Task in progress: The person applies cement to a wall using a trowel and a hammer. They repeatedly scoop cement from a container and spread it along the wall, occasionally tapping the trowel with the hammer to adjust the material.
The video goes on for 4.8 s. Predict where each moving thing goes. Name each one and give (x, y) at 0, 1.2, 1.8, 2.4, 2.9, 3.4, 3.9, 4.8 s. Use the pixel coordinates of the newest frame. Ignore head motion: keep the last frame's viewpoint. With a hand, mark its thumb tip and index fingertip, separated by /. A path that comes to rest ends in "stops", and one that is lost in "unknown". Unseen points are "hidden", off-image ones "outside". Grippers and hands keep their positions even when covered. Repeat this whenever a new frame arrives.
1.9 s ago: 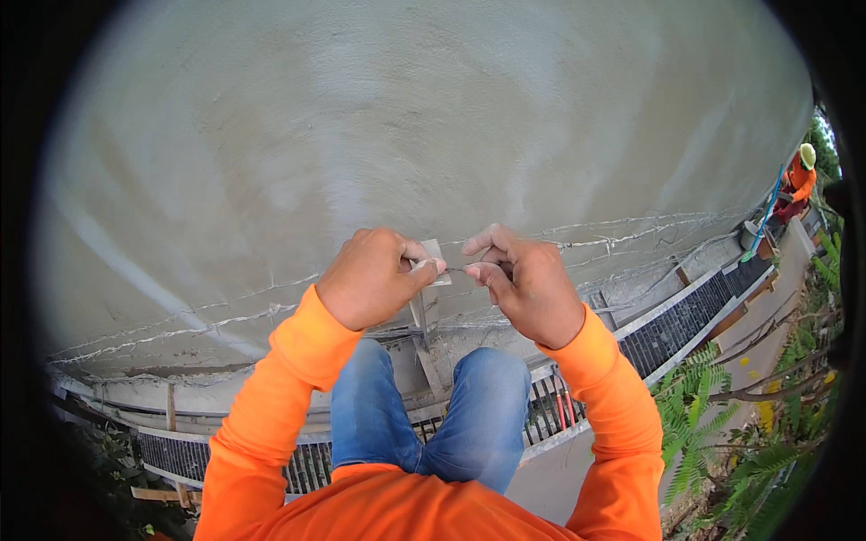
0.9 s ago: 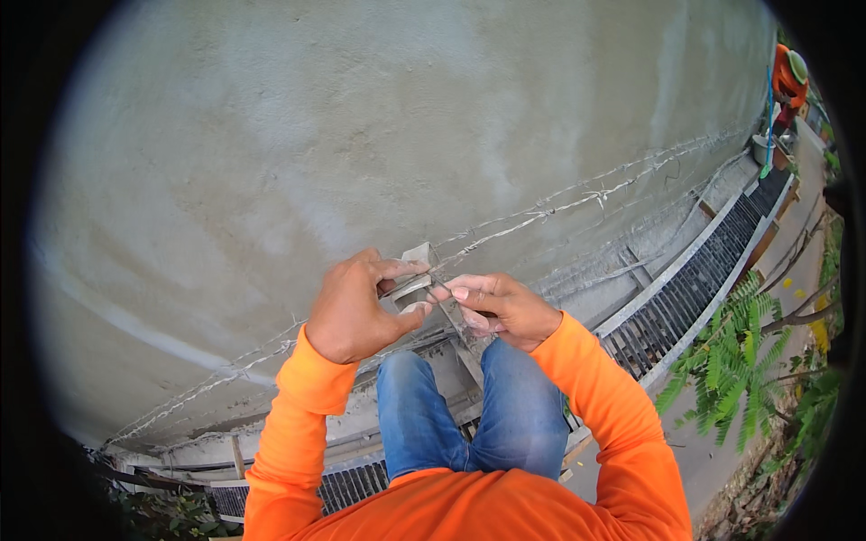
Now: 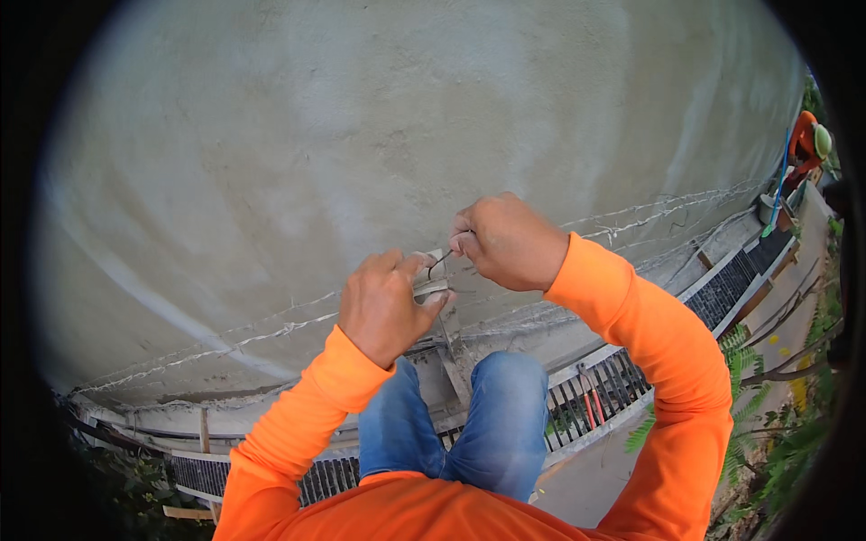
red-handled pincer pliers: (590, 399) (590, 399) (590, 399) (590, 399) (590, 399) (590, 399) (590, 399) (588, 378)
thin metal tie wire: (441, 258) (464, 261) (444, 237) (443, 272) (456, 300) (462, 294) (470, 304) (456, 291)
left hand: (440, 297)/(428, 265) (428, 303)/(443, 269) (435, 297)/(423, 273) (434, 299)/(435, 267) (435, 303)/(441, 279) stops
right hand: (465, 245)/(464, 249) (473, 243)/(471, 247) (453, 243)/(453, 239) (461, 263)/(468, 259) (467, 307)/(465, 297) (475, 298)/(472, 283) (456, 296)/(467, 286) (588, 390)/(594, 386)

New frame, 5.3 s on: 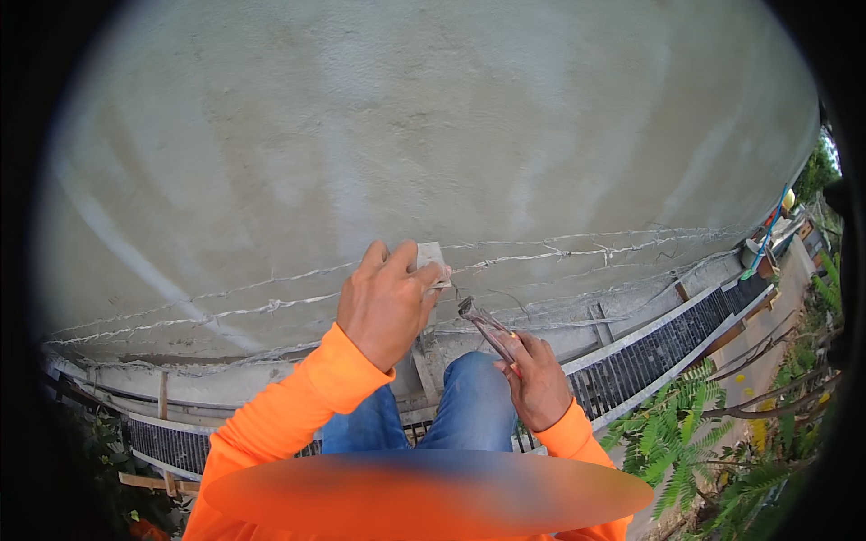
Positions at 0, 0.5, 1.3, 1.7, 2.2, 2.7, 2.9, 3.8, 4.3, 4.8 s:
red-handled pincer pliers: (492, 337) (492, 321) (508, 332) (499, 293) (505, 291) (509, 290) (514, 308) (481, 347) (478, 339) (487, 400)
thin metal tie wire: (457, 291) (456, 284) (453, 288) hidden hidden hidden hidden (456, 296) (454, 294) (466, 341)
left hand: (432, 294)/(442, 274) (427, 289)/(440, 273) (436, 303)/(437, 271) (461, 306)/(443, 268) (459, 297)/(449, 281) (445, 301)/(441, 291) (446, 313)/(439, 286) (386, 393)/(384, 398) (434, 354)/(439, 334) (451, 353)/(463, 368)
right hand: (502, 369)/(503, 338) (501, 356)/(513, 334) (525, 376)/(538, 355) (538, 350)/(553, 323) (547, 340)/(520, 359) (519, 356)/(527, 331) (512, 365)/(510, 352) (472, 390)/(479, 376) (481, 378)/(482, 359) (494, 432)/(489, 429)

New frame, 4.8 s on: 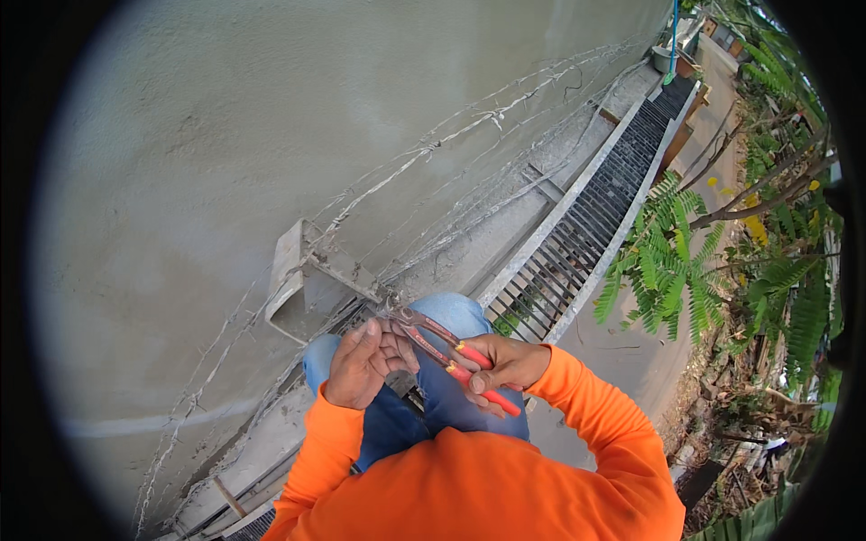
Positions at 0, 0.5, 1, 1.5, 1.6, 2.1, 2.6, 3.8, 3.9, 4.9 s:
red-handled pincer pliers: (449, 352) (527, 305) (519, 286) (523, 284) (524, 284) (531, 280) stops
thin metal tie wire: (383, 311) (409, 263) (378, 261) (432, 275) (443, 267) (381, 235) (378, 251) (324, 249) (323, 249) (287, 238)
left hand: (382, 326)/(405, 331) (397, 246)/(409, 247) (370, 256)/(378, 255) (411, 254)/(418, 253) (425, 250)/(433, 250) (314, 291)/(318, 283) (249, 269)/(254, 259) (242, 267)/(243, 250) (241, 268)/(244, 254) (258, 252)/(270, 246)
right hand: (473, 387)/(470, 380) (529, 320)/(526, 325) (513, 304)/(522, 296) (494, 268)/(498, 254) (466, 274)/(467, 255) (402, 250)/(404, 246) (378, 258)/(378, 257) (336, 252)/(333, 259) (337, 250)/(332, 258) (345, 265)/(339, 262)

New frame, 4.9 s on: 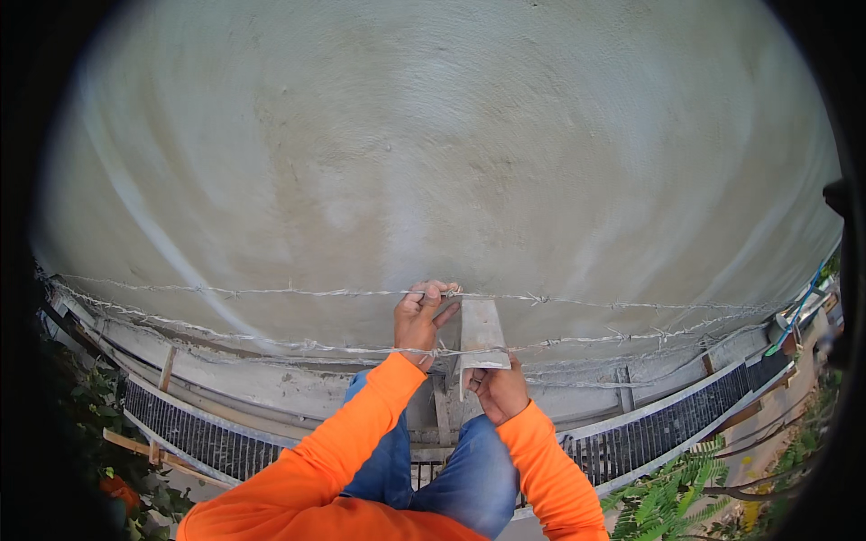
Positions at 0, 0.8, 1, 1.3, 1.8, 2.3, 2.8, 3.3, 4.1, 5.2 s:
red-handled pincer pliers: (580, 458) (580, 458) (580, 458) (580, 458) (580, 458) (580, 458) (580, 458) (580, 458) (580, 458) (559, 446)
thin metal tie wire: (461, 295) (497, 288) (503, 283) (497, 282) (488, 285) (500, 300) (492, 303) (495, 305) hidden hidden
left hand: (434, 284)/(442, 286) (424, 356)/(424, 348) (430, 363)/(434, 342) (467, 297)/(469, 279) (466, 298)/(478, 288) (464, 307)/(488, 296) (453, 337)/(486, 300) (454, 327)/(493, 302) (453, 327)/(485, 298) (447, 328)/(485, 302)
right hand: (482, 350)/(480, 344) (505, 315)/(488, 305) (506, 308)/(487, 300) (501, 309)/(487, 301) (487, 316)/(478, 306) (491, 346)/(509, 312) (505, 324)/(506, 306) (514, 317)/(513, 308) (486, 318)/(486, 323) (540, 458)/(549, 456)

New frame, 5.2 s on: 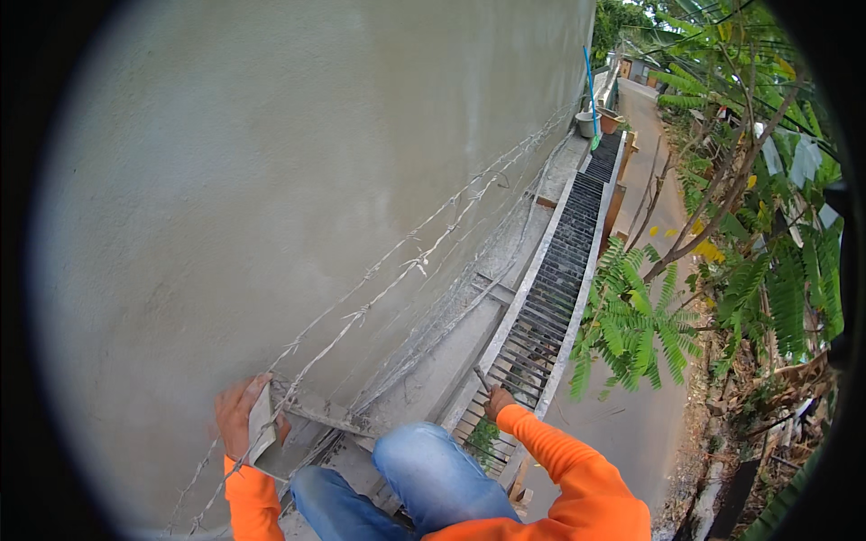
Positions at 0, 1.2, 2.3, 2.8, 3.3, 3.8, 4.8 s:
red-handled pincer pliers: (486, 383) (314, 389) (332, 408) (337, 401) (325, 397) (338, 377) (349, 377)
thin metal tie wire: hidden (276, 373) (273, 383) (274, 379) (275, 374) (289, 358) hidden
left hand: (271, 419)/(267, 380) (274, 414)/(271, 376) (270, 416)/(268, 378) (271, 415)/(269, 375) (274, 414)/(268, 376) (285, 408)/(267, 371) (282, 394)/(261, 371)
right hand: (483, 404)/(489, 396) (345, 403)/(329, 384) (345, 419)/(343, 423) (347, 414)/(335, 426) (348, 423)/(348, 414) (368, 400)/(364, 369) (373, 392)/(349, 368)

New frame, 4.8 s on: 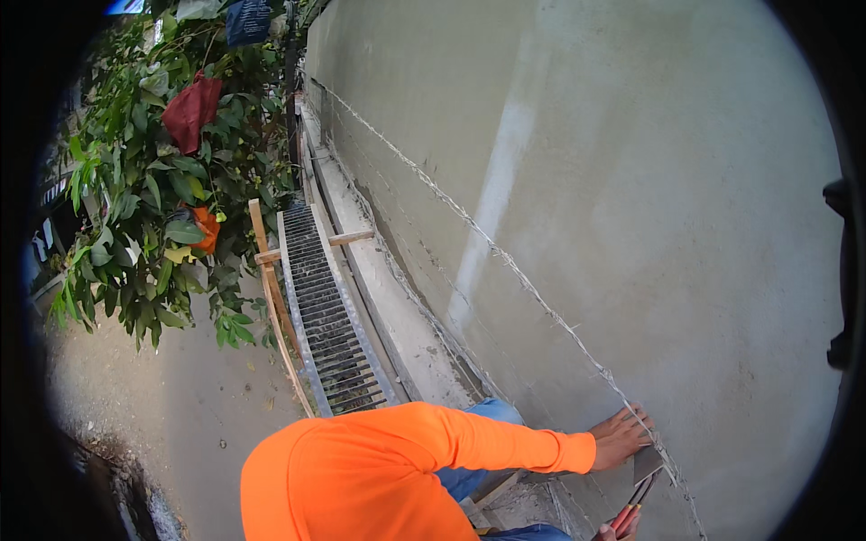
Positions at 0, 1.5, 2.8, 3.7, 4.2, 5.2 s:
red-handled pincer pliers: (631, 507) (607, 476) (547, 501) (549, 497) (555, 496) (553, 503)
left hand: (630, 449)/(654, 434) (640, 426)/(645, 420) (553, 437)/(559, 438) (550, 437)/(561, 443) (551, 439)/(562, 443) (559, 436)/(565, 439)
right hand: (610, 524)/(626, 502) (576, 497)/(574, 484) (542, 502)/(536, 502) (551, 493)/(538, 495) (550, 494)/(544, 497) (547, 499)/(548, 507)

